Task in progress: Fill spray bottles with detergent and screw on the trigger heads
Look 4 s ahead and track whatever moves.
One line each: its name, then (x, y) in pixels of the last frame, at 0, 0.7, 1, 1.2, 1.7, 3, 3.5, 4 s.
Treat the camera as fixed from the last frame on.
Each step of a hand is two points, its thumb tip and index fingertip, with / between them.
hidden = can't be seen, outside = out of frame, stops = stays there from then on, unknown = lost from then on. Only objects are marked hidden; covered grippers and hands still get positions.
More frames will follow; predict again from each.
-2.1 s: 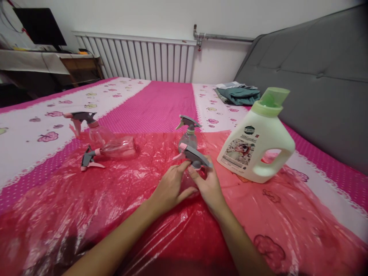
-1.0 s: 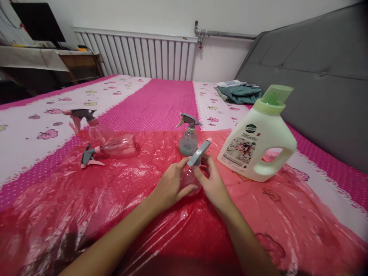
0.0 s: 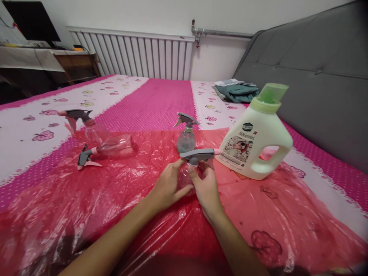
left hand: (193, 185)/(187, 158) (191, 184)/(186, 158) (192, 184)/(187, 158) (192, 184)/(187, 157) (192, 184)/(187, 156) (197, 192)/(186, 155) (201, 201)/(190, 158) (203, 202)/(198, 165)
right hand: (186, 163)/(191, 159) (202, 160)/(210, 153) (212, 160)/(210, 163) (214, 162)/(210, 169) (201, 167)/(201, 169) (186, 171)/(187, 165) (191, 178)/(195, 171) unknown

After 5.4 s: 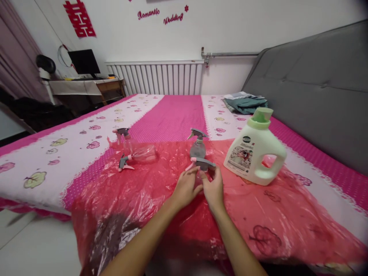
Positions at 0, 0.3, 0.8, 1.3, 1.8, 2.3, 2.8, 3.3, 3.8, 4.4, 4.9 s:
left hand: (200, 184)/(201, 168) (202, 184)/(201, 167) (204, 182)/(201, 165) (207, 180)/(206, 163) (206, 183)/(204, 172) (206, 184)/(204, 169) (206, 184)/(204, 170) (206, 184)/(204, 169) (206, 185)/(204, 167) (203, 188)/(203, 173) (204, 184)/(204, 169)
right hand: (200, 167)/(204, 166) (202, 168)/(201, 165) (199, 167)/(201, 162) (199, 162)/(197, 163) (196, 169)/(194, 159) (200, 169)/(197, 157) (202, 166)/(198, 160) (201, 165)/(197, 159) (205, 163)/(200, 160) (199, 167)/(200, 162) (201, 169)/(199, 163)

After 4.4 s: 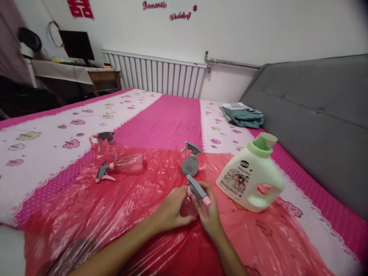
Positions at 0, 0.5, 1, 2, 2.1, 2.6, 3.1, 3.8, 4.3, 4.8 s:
left hand: (193, 218)/(194, 198) (194, 213)/(196, 193) (196, 213)/(195, 189) (195, 217)/(195, 196) (196, 217)/(194, 195) (198, 223)/(196, 195) (196, 222)/(195, 195) (196, 222)/(194, 191) stops
right hand: (191, 195)/(192, 186) (193, 197)/(191, 188) (196, 194)/(192, 187) (190, 196)/(192, 192) (191, 195)/(194, 194) (188, 200)/(192, 188) (191, 198)/(192, 191) (196, 195)/(190, 187) (200, 195)/(190, 189) (200, 195)/(191, 189)

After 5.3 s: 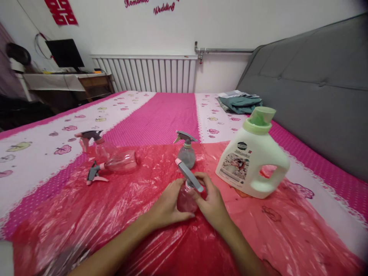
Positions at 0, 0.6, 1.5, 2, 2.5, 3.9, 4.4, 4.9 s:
right hand: (186, 187)/(188, 179) (189, 187)/(185, 176) (192, 184)/(187, 177) (195, 183)/(191, 179) (185, 188)/(187, 180) (196, 183)/(185, 179) (180, 194)/(187, 179) (194, 182)/(186, 178)

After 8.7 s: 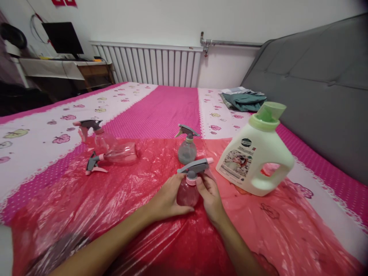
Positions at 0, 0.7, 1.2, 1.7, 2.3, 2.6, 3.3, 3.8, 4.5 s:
right hand: (195, 175)/(185, 173) (190, 178)/(188, 169) (198, 177)/(189, 170) (195, 178)/(190, 171) (187, 178)/(187, 169) (189, 178)/(188, 169) (187, 179)/(197, 171) (196, 176)/(199, 171) (182, 186)/(185, 173)

